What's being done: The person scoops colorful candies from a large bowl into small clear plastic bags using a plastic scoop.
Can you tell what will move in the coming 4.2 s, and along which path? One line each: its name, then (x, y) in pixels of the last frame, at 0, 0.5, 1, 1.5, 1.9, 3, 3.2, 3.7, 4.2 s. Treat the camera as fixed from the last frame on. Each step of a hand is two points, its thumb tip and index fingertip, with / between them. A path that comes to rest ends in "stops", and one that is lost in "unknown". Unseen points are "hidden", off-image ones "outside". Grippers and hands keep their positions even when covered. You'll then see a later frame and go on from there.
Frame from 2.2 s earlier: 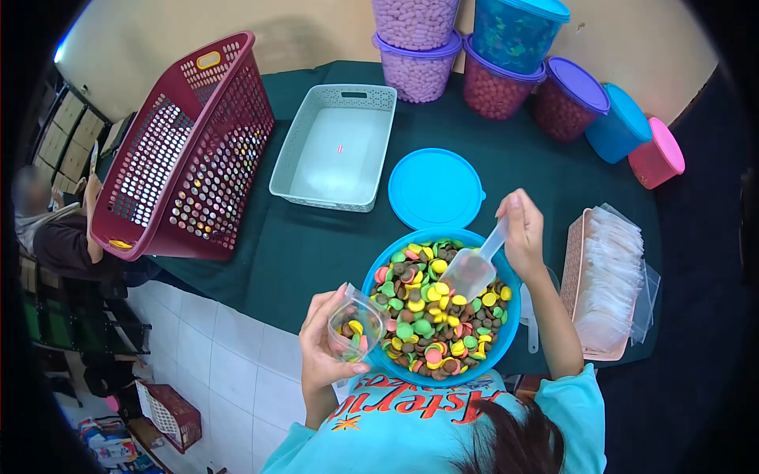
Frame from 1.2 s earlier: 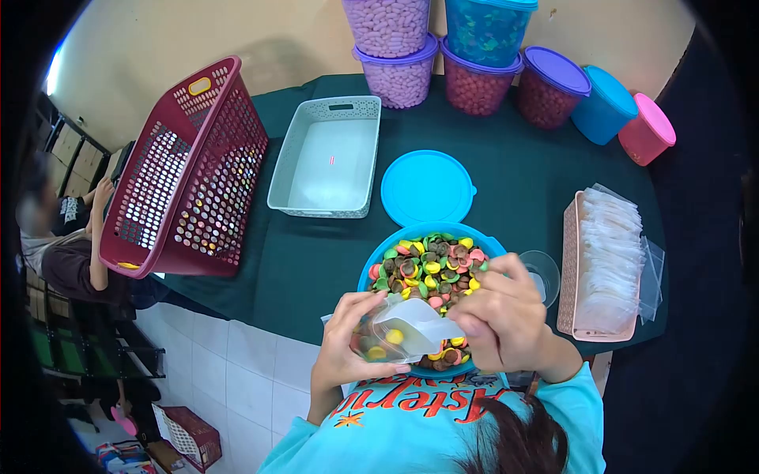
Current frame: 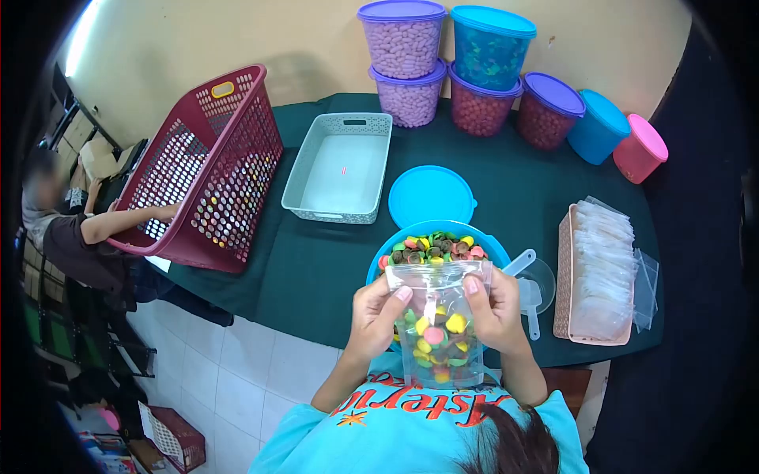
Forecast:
clear zip bag: (440, 324) (396, 349) (275, 331) (195, 302) (174, 290) hidden hidden hidden hidden
left hand: (402, 291)/(420, 275) (380, 335)/(380, 330) (273, 324)/(274, 320) (188, 299)/(186, 294) (165, 279)/(163, 272) (249, 365)/(277, 347) (299, 413)/(338, 394) (491, 460)/(513, 440) (592, 353)/(604, 322)
right hand: (464, 282)/(457, 283) (410, 327)/(409, 325) (279, 325)/(279, 318) (206, 299)/(204, 295) (194, 283)/(192, 279) (282, 352)/(283, 338) (343, 394)/(346, 380) (518, 459)/(526, 452) (567, 426)/(572, 419)

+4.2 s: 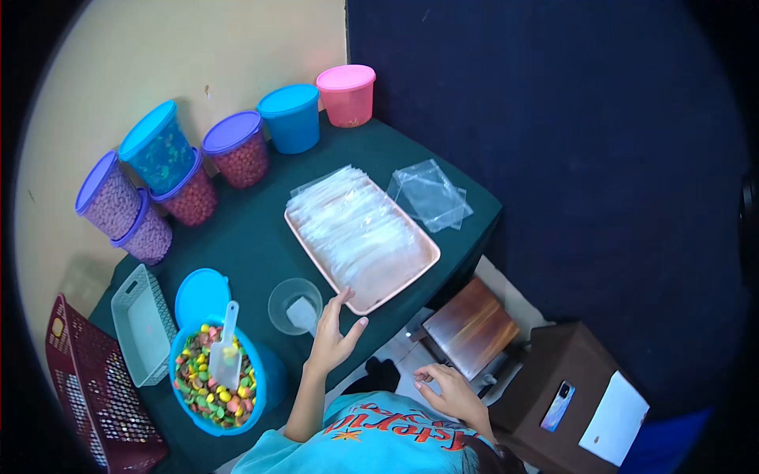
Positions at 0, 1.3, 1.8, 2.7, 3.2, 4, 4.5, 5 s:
clear zip bag: hidden (374, 291) (341, 406) outside outside (217, 438) (176, 446) (184, 447)
left hand: (364, 321)/(348, 289) (348, 332)/(329, 323) (418, 377)/(350, 361) (323, 466)/(275, 451) outside (214, 473)/(209, 471) (219, 453)/(169, 418) (216, 459)/(179, 423)
right hand: (419, 386)/(420, 376) (413, 256)/(410, 258) (387, 377)/(396, 356) (303, 470)/(306, 460) (261, 466)/(253, 464) (227, 408)/(230, 408) (188, 439)/(186, 432) (193, 447)/(194, 440)

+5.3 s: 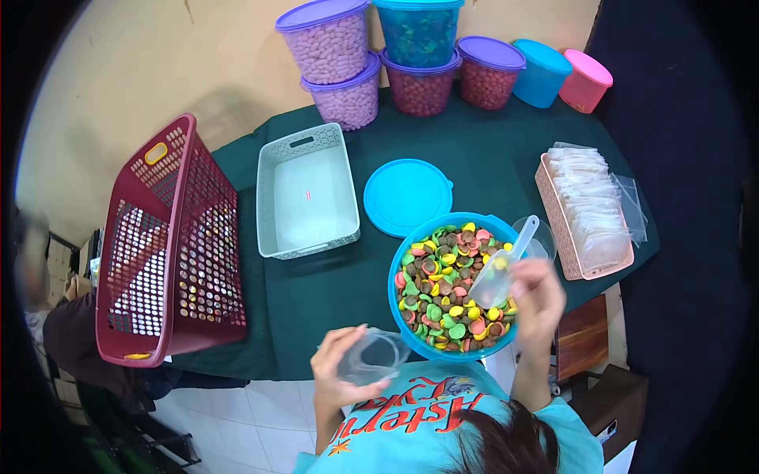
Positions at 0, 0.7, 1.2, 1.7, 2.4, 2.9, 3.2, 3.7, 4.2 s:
large translucent plastic scoop: (498, 274) (513, 266) (485, 213) (461, 227) (443, 229) (430, 248) (438, 256) (429, 296) (451, 300)
clear zip bag: (372, 358) (363, 316) (326, 299) (314, 306) (320, 309) (317, 321) (316, 323) (336, 321) (351, 321)
left hand: (391, 379)/(364, 329) (372, 342)/(352, 286) (346, 325)/(315, 274) (333, 328)/(299, 282) (339, 331)/(302, 282) (337, 343)/(296, 295) (337, 344)/(297, 297) (355, 344)/(317, 293) (369, 346)/(332, 291)
right hand: (511, 286)/(515, 277) (523, 246)/(541, 232) (502, 232)/(519, 205) (465, 240)/(472, 220) (451, 241)/(432, 223) (438, 256)/(417, 245) (444, 267)/(422, 262) (445, 304)/(419, 312) (472, 316)/(460, 317)

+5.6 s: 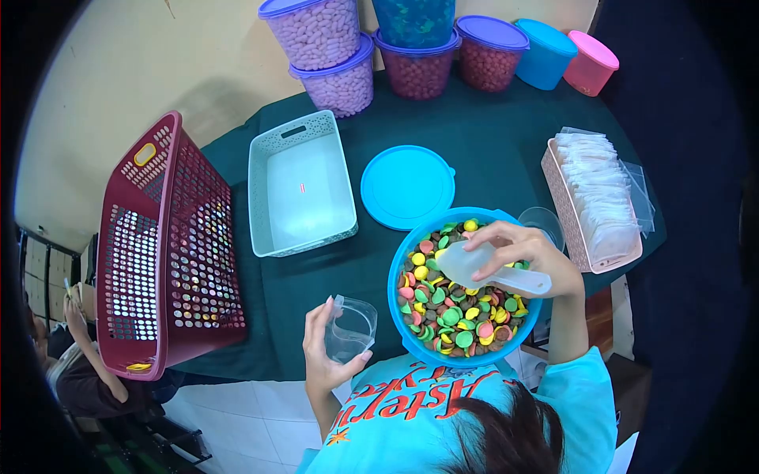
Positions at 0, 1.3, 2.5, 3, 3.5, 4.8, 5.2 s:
large translucent plastic scoop: (477, 268) (566, 329) (520, 331) (518, 327) (521, 304) (513, 297) (500, 319)
clear zip bag: hidden (415, 355) (414, 343) (410, 348) (396, 322) (414, 337) (424, 346)
right hand: (492, 293)/(480, 281) (574, 319)/(588, 301) (512, 354)/(535, 347) (545, 352)/(539, 339) (556, 306)/(562, 299) (579, 274)/(564, 287) (570, 258)/(557, 277)

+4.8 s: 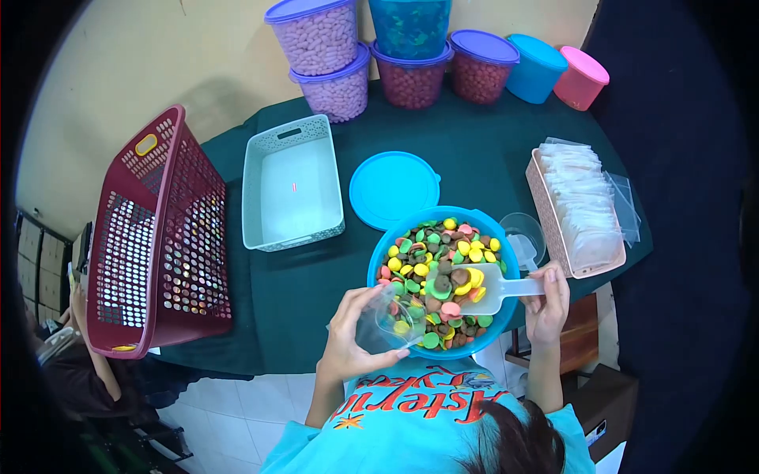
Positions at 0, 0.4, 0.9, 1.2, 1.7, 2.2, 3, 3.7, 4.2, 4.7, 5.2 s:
large translucent plastic scoop: (486, 289) (471, 304) (469, 296) (500, 273) (522, 254) (484, 258) (478, 271) (493, 269) stops
clear zip bag: (389, 322) (398, 332) (421, 327) (399, 327) (383, 330) (380, 329) (410, 316) (393, 316) (371, 320) (422, 305) (432, 333)
left hand: (406, 352)/(382, 287) (416, 361)/(397, 299) (444, 354)/(423, 281) (419, 357)/(391, 292) (403, 359)/(374, 297) (401, 359)/(375, 295) (427, 347)/(401, 279) (414, 349)/(382, 278) (393, 352)/(357, 281) (439, 336)/(400, 264) (411, 300)/(416, 283)
right hand: (552, 268)/(536, 281) (538, 248)/(526, 267) (521, 231)/(518, 240) (571, 213)/(561, 226) (554, 229)/(559, 235) (516, 215)/(512, 230) (545, 201)/(536, 222) (567, 215)/(552, 233) (553, 251)/(542, 250) (456, 307)/(464, 307) (469, 295)/(465, 301)

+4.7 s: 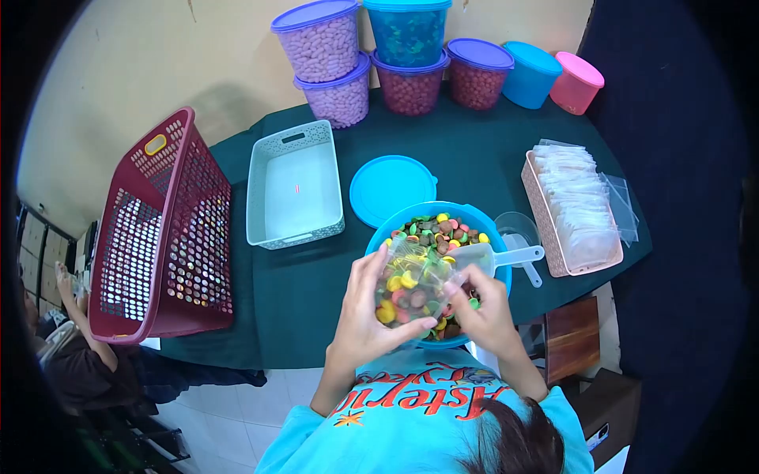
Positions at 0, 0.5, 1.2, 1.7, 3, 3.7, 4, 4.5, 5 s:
clear zip bag: (412, 287) (422, 316) (422, 346) (454, 407) outside (255, 470) (209, 454) (163, 419) (123, 314)
left hand: (428, 317)/(389, 246) (401, 284)/(407, 269) (400, 317)/(405, 307) (443, 382)/(445, 380) (312, 473)/(318, 471) (229, 458)/(233, 462) (189, 450)/(176, 432) (180, 437)/(172, 429) (136, 381)/(137, 361)
right hand: (445, 291)/(453, 291) (457, 279)/(454, 287) (442, 315)/(431, 310) (468, 380)/(464, 379) (322, 471)/(324, 468) (244, 449)/(251, 449) (213, 435)/(212, 434) (176, 421)/(170, 407) (132, 371)/(134, 364)

